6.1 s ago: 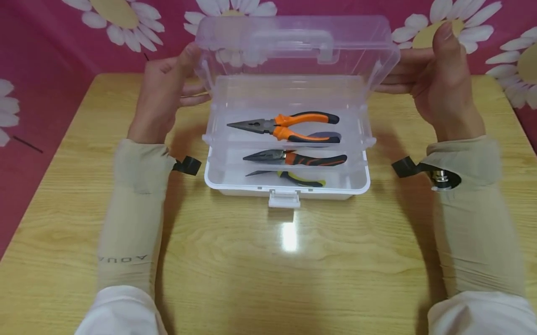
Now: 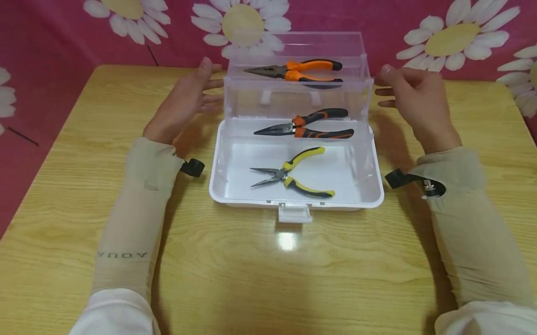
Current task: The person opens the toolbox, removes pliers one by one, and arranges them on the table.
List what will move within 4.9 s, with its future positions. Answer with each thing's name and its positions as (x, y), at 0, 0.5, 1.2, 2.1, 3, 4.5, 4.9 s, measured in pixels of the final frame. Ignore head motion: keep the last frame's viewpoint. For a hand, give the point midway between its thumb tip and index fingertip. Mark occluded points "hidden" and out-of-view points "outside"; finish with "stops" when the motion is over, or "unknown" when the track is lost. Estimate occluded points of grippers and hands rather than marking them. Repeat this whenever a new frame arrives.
left hand: (223, 67) (229, 64) (238, 111) (229, 126) (231, 133) (238, 115) (236, 110)
right hand: (377, 77) (385, 66) (361, 91) (321, 154) (315, 168) (303, 179) (303, 179)

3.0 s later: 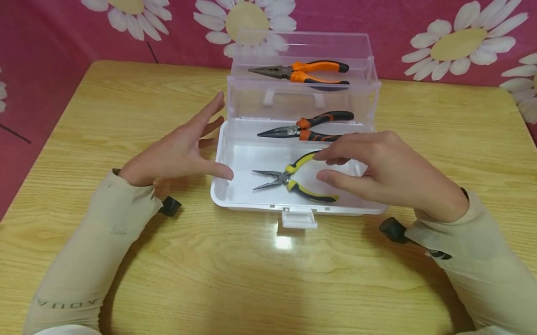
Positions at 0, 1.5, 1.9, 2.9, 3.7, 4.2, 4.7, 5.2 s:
left hand: (233, 134) (242, 116) (240, 111) stops
right hand: (321, 172) (307, 183) (307, 183) (305, 183) (303, 184) (306, 184) (308, 186) (317, 180)

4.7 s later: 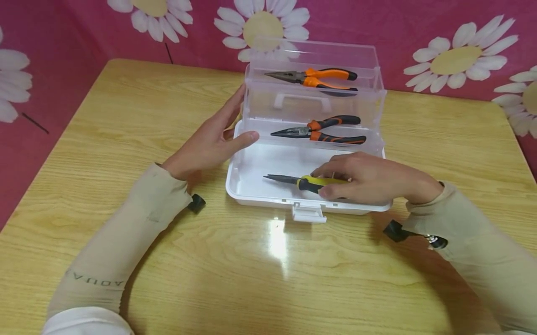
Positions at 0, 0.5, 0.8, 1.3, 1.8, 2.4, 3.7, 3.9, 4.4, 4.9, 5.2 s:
yellow and black pliers: (310, 183) (313, 179) (321, 172) (330, 154) (346, 138) (357, 129) (430, 89) (438, 85) (447, 81) (449, 87) (441, 91)
right hand: (317, 184) (325, 178) (334, 169) (343, 152) (357, 142) (370, 137) (426, 103) (429, 99) (436, 94) (433, 99) (427, 104)

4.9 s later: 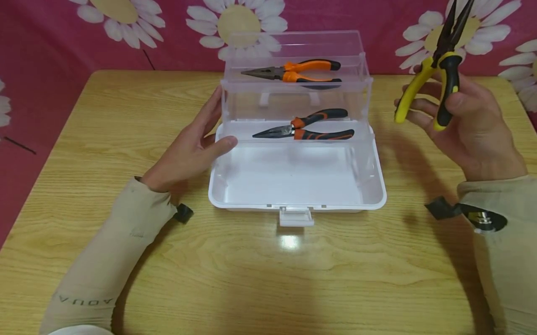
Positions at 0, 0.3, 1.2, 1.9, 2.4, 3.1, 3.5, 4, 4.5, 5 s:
yellow and black pliers: (438, 69) (431, 76) (415, 89) (406, 106) (401, 116) (406, 124) (406, 124) (405, 125) (398, 131) (398, 131)
right hand: (423, 84) (418, 89) (406, 103) (405, 117) (401, 129) (403, 135) (405, 136) stops

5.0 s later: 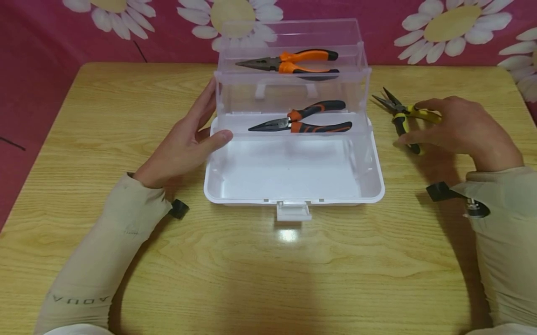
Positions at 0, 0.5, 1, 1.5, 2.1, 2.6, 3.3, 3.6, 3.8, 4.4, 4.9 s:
right hand: (406, 125) (404, 120) (397, 115) (384, 112) (370, 94) (328, 96) (305, 113) (303, 121) (304, 122) (299, 119) (312, 121)

